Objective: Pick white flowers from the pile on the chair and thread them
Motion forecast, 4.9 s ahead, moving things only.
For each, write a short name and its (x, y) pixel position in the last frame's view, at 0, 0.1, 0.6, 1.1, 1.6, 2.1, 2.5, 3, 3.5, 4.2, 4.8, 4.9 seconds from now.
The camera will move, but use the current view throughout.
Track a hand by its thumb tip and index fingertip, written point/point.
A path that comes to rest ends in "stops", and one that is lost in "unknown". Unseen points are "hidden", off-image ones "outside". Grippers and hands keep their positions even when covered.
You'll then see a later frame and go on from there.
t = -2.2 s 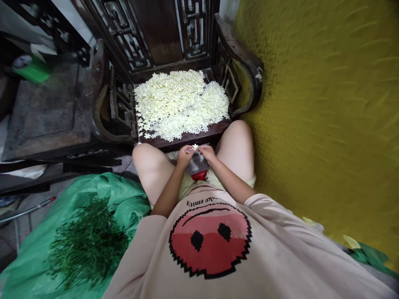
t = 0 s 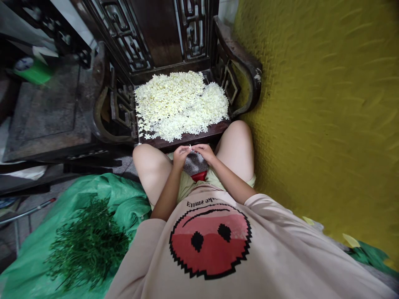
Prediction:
small white flower: hidden hidden hidden hidden hidden hidden hidden hidden hidden (174, 145) (190, 148) hidden
left hand: (192, 149)/(189, 148) (192, 149)/(189, 148) (191, 148)/(189, 147) (190, 148)/(188, 147) (191, 148)/(190, 148) (191, 148)/(190, 146) (190, 148)/(192, 147) (189, 148)/(190, 149) (190, 150)/(191, 151) (173, 146)/(175, 146) (186, 147)/(187, 148) (189, 148)/(189, 150)

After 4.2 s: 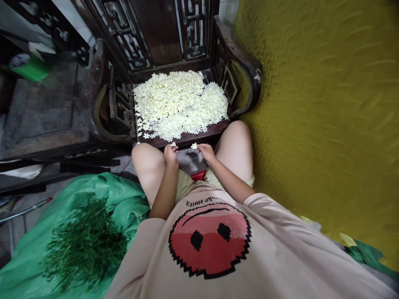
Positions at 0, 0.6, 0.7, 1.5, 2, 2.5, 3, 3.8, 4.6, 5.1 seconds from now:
small white flower bunch: (195, 146) (193, 147) (194, 149) (195, 154) (194, 149) (194, 148) (194, 148) (197, 154) (193, 150) (191, 149)
small white flower: (173, 145) (189, 147) hidden hidden hidden hidden hidden hidden hidden hidden
left hand: (172, 146)/(174, 145) (186, 146)/(186, 148) (188, 148)/(189, 149) (189, 150)/(189, 151) (191, 148)/(190, 149) (194, 149)/(190, 148) (192, 149)/(189, 149) (169, 135)/(164, 131) (194, 152)/(193, 148) (192, 151)/(191, 148)

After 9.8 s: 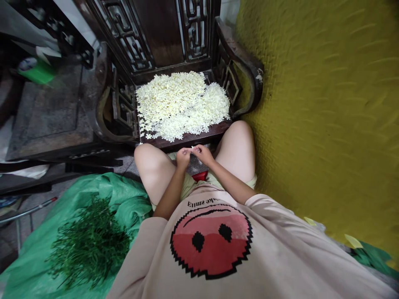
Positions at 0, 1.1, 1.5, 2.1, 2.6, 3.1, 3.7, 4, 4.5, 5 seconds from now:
small white flower bunch: (192, 148) (209, 139) (196, 146) (193, 149) (193, 148) (195, 147) (192, 146) stops
small white flower: hidden hidden (192, 151) (186, 151) (184, 151) (187, 151) (183, 151) stops
right hand: (192, 150)/(193, 151) (208, 140)/(207, 142) (197, 146)/(197, 147) (195, 148)/(195, 148) (195, 148)/(195, 149) (197, 147)/(195, 146) (193, 148)/(194, 146) stops

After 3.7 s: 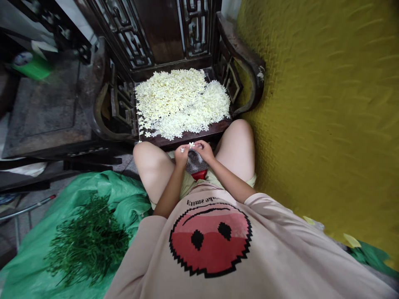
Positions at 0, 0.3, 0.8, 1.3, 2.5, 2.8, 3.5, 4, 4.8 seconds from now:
small white flower bunch: (191, 145) (191, 144) (192, 147) (190, 144) (194, 146) (194, 145) (191, 145) (190, 145) (201, 144)
left hand: (189, 145)/(189, 147) (191, 144)/(190, 145) (191, 144)/(191, 147) (191, 143)/(189, 147) (193, 145)/(193, 147) (192, 146)/(192, 147) (192, 144)/(189, 146) (191, 143)/(190, 147) (178, 139)/(179, 144)
right hand: (192, 147)/(194, 145) (193, 146)/(194, 146) (194, 146)/(193, 148) (192, 148)/(192, 145) (196, 146)/(198, 150) (195, 145)/(196, 149) (194, 144)/(195, 145) (191, 146)/(189, 147) (203, 143)/(203, 143)

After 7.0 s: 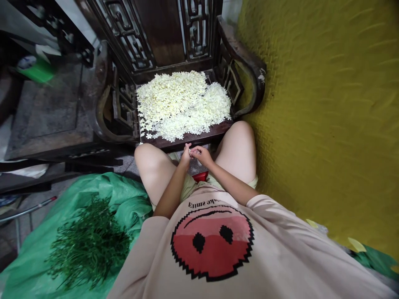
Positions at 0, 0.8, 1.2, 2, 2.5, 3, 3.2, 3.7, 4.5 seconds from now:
small white flower bunch: (190, 152) (191, 150) (194, 150) (196, 150) (192, 147) (194, 147) stops
left hand: (186, 142)/(191, 143) (192, 146)/(192, 148) (192, 146)/(193, 149) (195, 150)/(195, 151) (192, 147)/(192, 149) (195, 148)/(194, 147) stops
right hand: (191, 153)/(190, 153) (192, 150)/(191, 151) (196, 148)/(195, 149) (196, 148)/(196, 149) (194, 149)/(194, 149) (195, 147)/(195, 148) stops

